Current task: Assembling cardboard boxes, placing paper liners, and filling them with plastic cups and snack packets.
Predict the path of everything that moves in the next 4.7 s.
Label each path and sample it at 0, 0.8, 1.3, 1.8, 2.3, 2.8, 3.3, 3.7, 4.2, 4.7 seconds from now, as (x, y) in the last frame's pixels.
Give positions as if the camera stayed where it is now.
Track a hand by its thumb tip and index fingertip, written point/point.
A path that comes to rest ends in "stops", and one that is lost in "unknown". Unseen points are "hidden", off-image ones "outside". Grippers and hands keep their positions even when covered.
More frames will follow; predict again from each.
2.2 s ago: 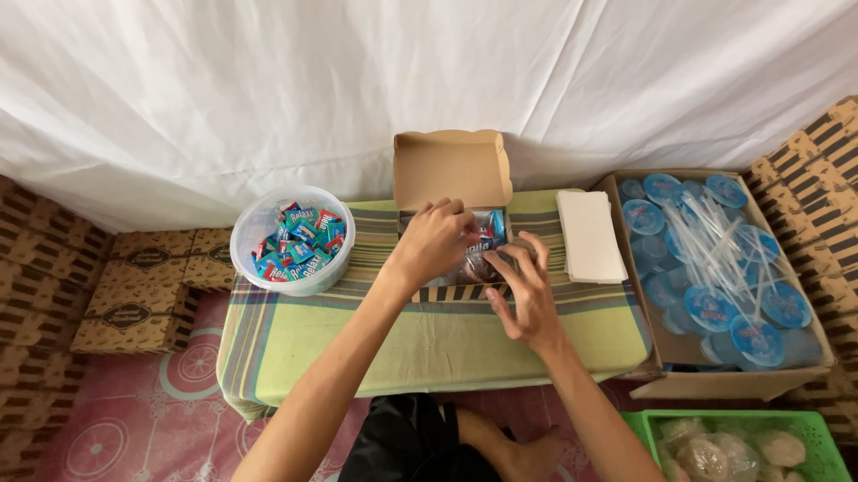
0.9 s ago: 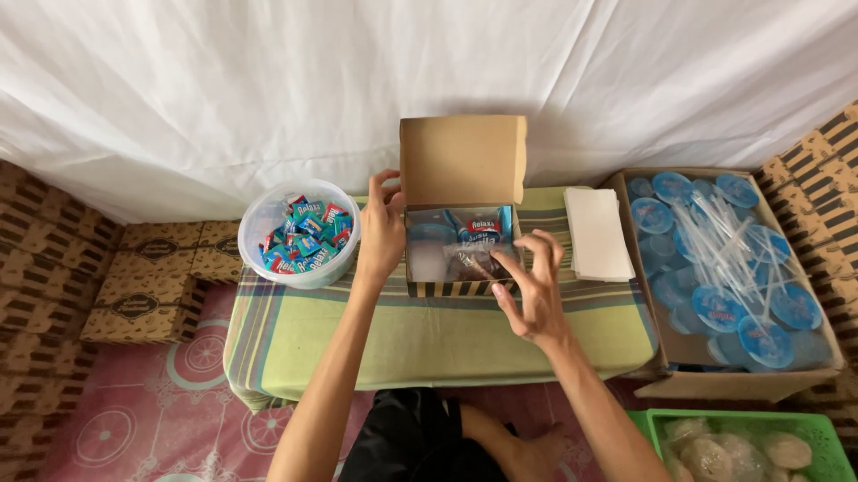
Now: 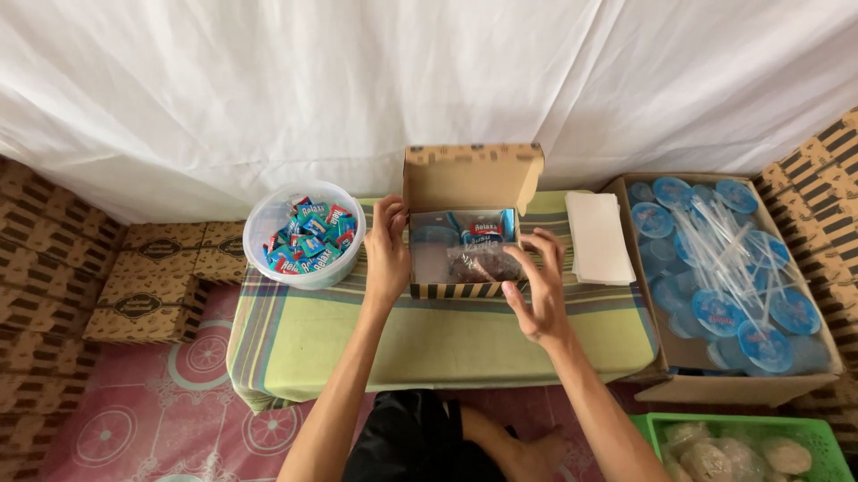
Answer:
printed cardboard snack box: (465, 238) (467, 251) (470, 250) (467, 250) (469, 249) (479, 248) (477, 257) (473, 258) (501, 242) (469, 224)
left hand: (398, 215)/(403, 197) (400, 239)/(410, 220) (409, 278)/(412, 250) (414, 280)/(421, 258) (445, 278)/(448, 271) (489, 226)/(473, 199) (457, 227)/(445, 207) (439, 232)/(413, 231) (471, 273)/(424, 249) (465, 262)/(375, 244)
right hand: (502, 284)/(498, 250) (540, 268)/(541, 227) (558, 266)/(537, 230) (535, 272)/(526, 234) (531, 271)/(521, 235) (530, 269)/(521, 236) (517, 271)/(513, 221) (513, 273)/(511, 225) (549, 263)/(543, 223) (556, 268)/(566, 239)

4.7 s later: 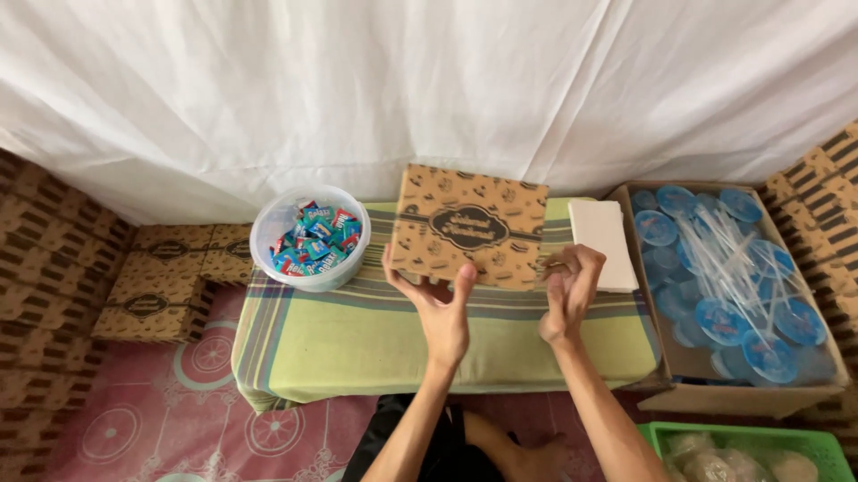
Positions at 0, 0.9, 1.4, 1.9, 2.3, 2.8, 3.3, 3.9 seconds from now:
printed cardboard snack box: (469, 229) (104, 311) (206, 332) (222, 322) (221, 315) (214, 308) stops
clear plastic tub of candies: (311, 240) (311, 240) (311, 240) (311, 240) (311, 240) (311, 240) (313, 236) (300, 199)
left hand: (466, 266)/(377, 248) (118, 336)/(51, 354) (216, 343)/(182, 361) (262, 339)/(197, 351) (263, 331)/(205, 335) (196, 308)/(206, 326) (322, 263)/(286, 256) (299, 221)/(277, 223)
right hand: (555, 273)/(565, 245) (526, 282)/(526, 270) (522, 281)/(524, 272) (520, 283)/(521, 274) (516, 276)/(522, 275) (518, 270)/(527, 297) (516, 273)/(522, 276) (518, 274)/(525, 278)

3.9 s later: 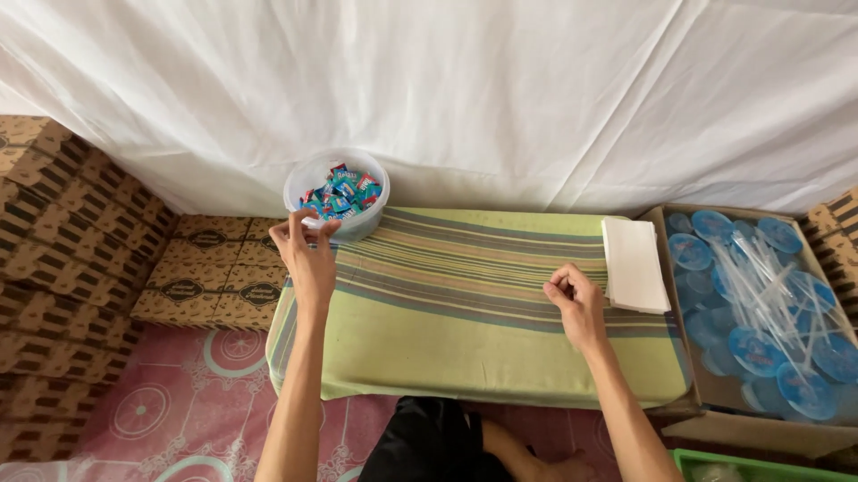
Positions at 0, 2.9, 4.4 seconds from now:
printed cardboard snack box: hidden outside (500, 258)
left hand: (336, 217)/(315, 217) (394, 267)/(384, 280) (458, 283)/(436, 268)
right hand: (544, 287)/(550, 291) (825, 267)/outside (564, 260)/(556, 229)

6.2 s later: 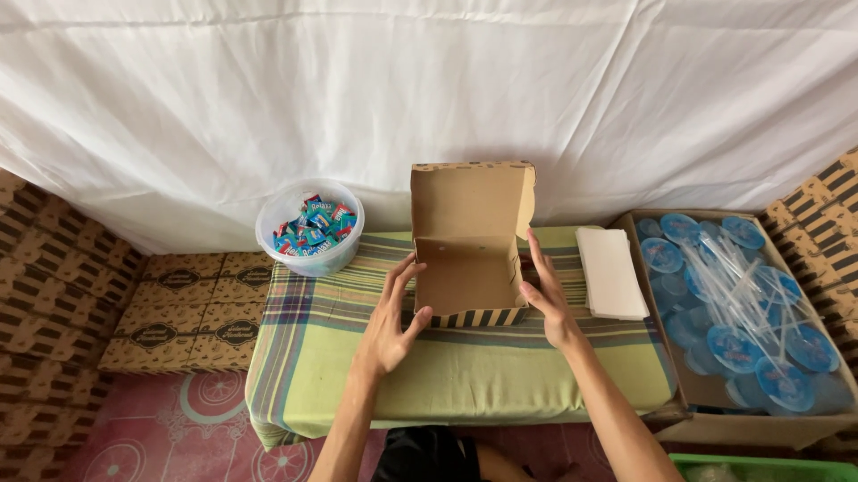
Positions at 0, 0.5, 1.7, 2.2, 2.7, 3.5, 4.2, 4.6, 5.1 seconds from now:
white paper liner: (611, 273) (611, 273) (611, 273) (609, 264) (601, 262) (599, 262) (586, 257) (593, 248) (541, 252)
left hand: (432, 311)/(428, 264) (454, 326)/(431, 299) (463, 341)/(422, 307) (453, 337)/(427, 285) (447, 329)/(425, 280) (443, 320)/(425, 277) (440, 320)/(425, 277) (437, 321)/(423, 277) (411, 291)/(407, 274)
right hand: (519, 283)/(528, 228) (521, 278)/(527, 222) (525, 281)/(530, 231) (583, 288)/(597, 262) (580, 283)/(595, 272) (592, 280)/(603, 277) (594, 265)/(594, 278) (606, 263)/(603, 269) (573, 271)/(568, 270)

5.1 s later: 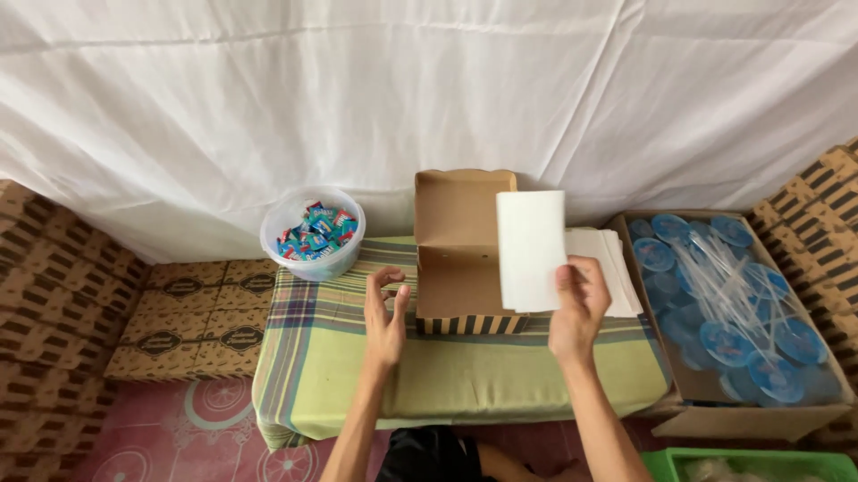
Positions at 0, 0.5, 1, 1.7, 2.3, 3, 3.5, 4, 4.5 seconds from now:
white paper liner: (532, 250) (423, 267) (402, 270) (444, 278) (470, 265) (460, 274) (450, 274) (464, 272) (463, 271)
left hand: (407, 287)/(403, 271) (424, 303)/(423, 303) (427, 302)/(419, 299) (423, 310)/(423, 308) (443, 306)/(449, 297) (452, 308)/(457, 298) (452, 305)/(454, 302) (428, 296)/(428, 282) (427, 301)/(428, 282)
right hand: (561, 266)/(556, 266) (456, 271)/(456, 266) (410, 303)/(420, 283) (462, 244)/(458, 244) (477, 211)/(461, 225) (471, 254)/(450, 231) (463, 260)/(452, 247) (455, 284)/(453, 275) (447, 285)/(451, 279)

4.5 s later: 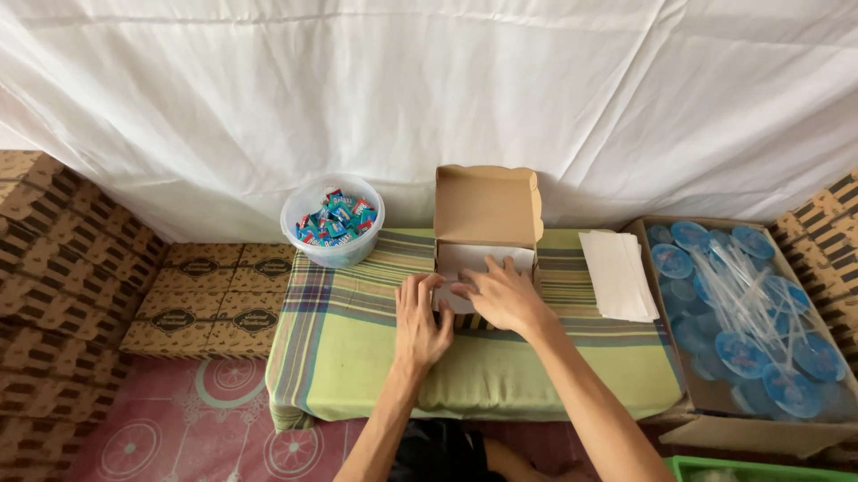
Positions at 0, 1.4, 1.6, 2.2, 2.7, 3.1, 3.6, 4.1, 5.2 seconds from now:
left hand: (443, 302)/(445, 284) (442, 304)/(446, 286) (443, 303)/(446, 286) (443, 302)/(445, 287) (441, 302)/(441, 284) (444, 294)/(434, 271) stops
right hand: (464, 288)/(467, 282) (461, 287)/(480, 318) (472, 292)/(473, 294) (449, 291)/(461, 294) (499, 277)/(493, 266) (638, 295)/(639, 292) (709, 367)/(746, 343) (701, 376)/(734, 337) (763, 365)/(753, 343)

